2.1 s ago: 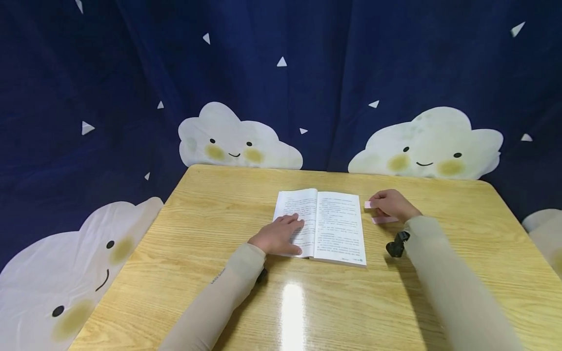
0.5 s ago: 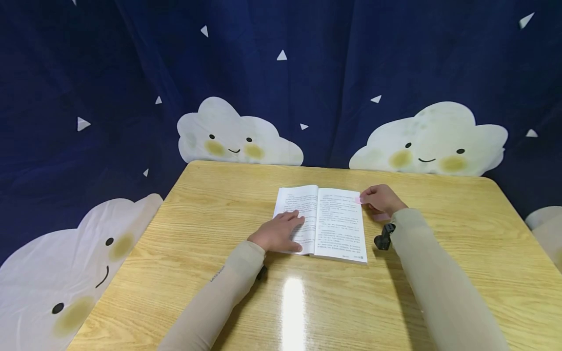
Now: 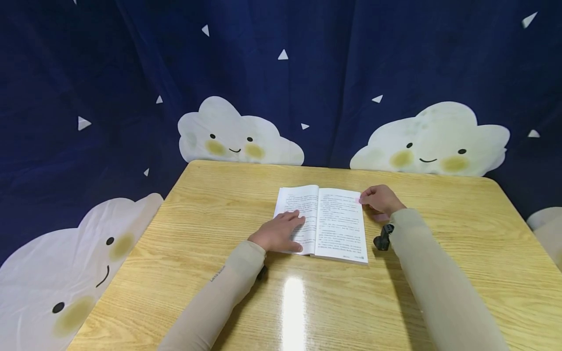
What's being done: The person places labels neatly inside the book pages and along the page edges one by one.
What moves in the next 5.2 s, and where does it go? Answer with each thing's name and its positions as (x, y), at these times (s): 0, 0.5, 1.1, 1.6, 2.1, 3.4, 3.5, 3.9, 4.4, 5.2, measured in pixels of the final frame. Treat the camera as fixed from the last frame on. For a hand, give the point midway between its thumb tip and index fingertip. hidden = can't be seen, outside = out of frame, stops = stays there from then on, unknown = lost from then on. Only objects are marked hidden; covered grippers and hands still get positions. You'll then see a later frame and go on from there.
right hand: (362, 201) (363, 202) (363, 199) (363, 199) (362, 203) (369, 205) (368, 206) (366, 204) (364, 204) (390, 200)

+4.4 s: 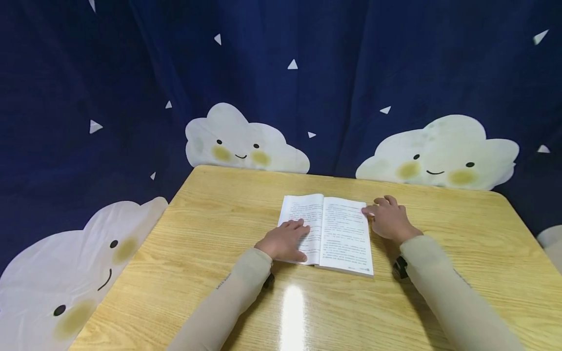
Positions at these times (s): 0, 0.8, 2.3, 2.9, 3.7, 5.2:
pad of pink sticky labels: (388, 229) (388, 229) (392, 229) (398, 229) stops
right hand: (370, 213) (397, 210) (398, 228) (405, 230) stops

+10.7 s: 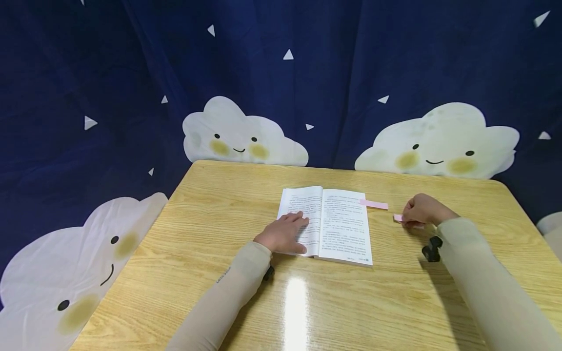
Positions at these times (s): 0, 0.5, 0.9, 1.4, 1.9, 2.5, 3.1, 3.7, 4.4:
pink sticky label: (399, 217) (398, 217) (399, 217) (399, 217) (399, 217) (399, 216) (398, 218) (390, 215) (378, 216)
pad of pink sticky labels: (400, 220) (399, 220) (399, 220) (398, 220) (399, 220) (399, 220) (411, 225) stops
right hand: (405, 221) (406, 222) (405, 222) (405, 221) (405, 221) (405, 221) (405, 220) (394, 214) (381, 216)

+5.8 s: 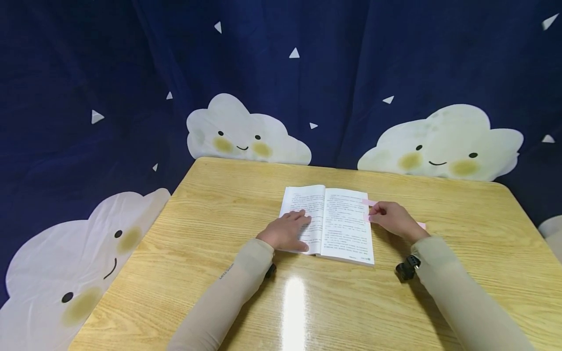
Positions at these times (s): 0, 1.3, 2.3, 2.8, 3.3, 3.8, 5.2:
right hand: (371, 217) (372, 222) (373, 223) (373, 225) stops

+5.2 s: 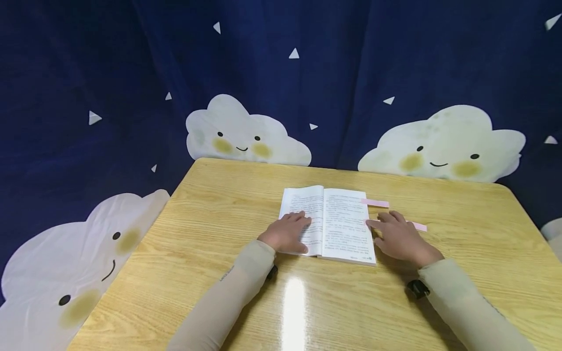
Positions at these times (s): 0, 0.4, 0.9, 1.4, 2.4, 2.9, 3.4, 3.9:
pad of pink sticky labels: (419, 226) (419, 226) (419, 226) (419, 226) (406, 225) stops
right hand: (372, 230) (371, 230) (391, 222) (411, 216) (414, 219) (408, 221) (412, 223) (414, 223)

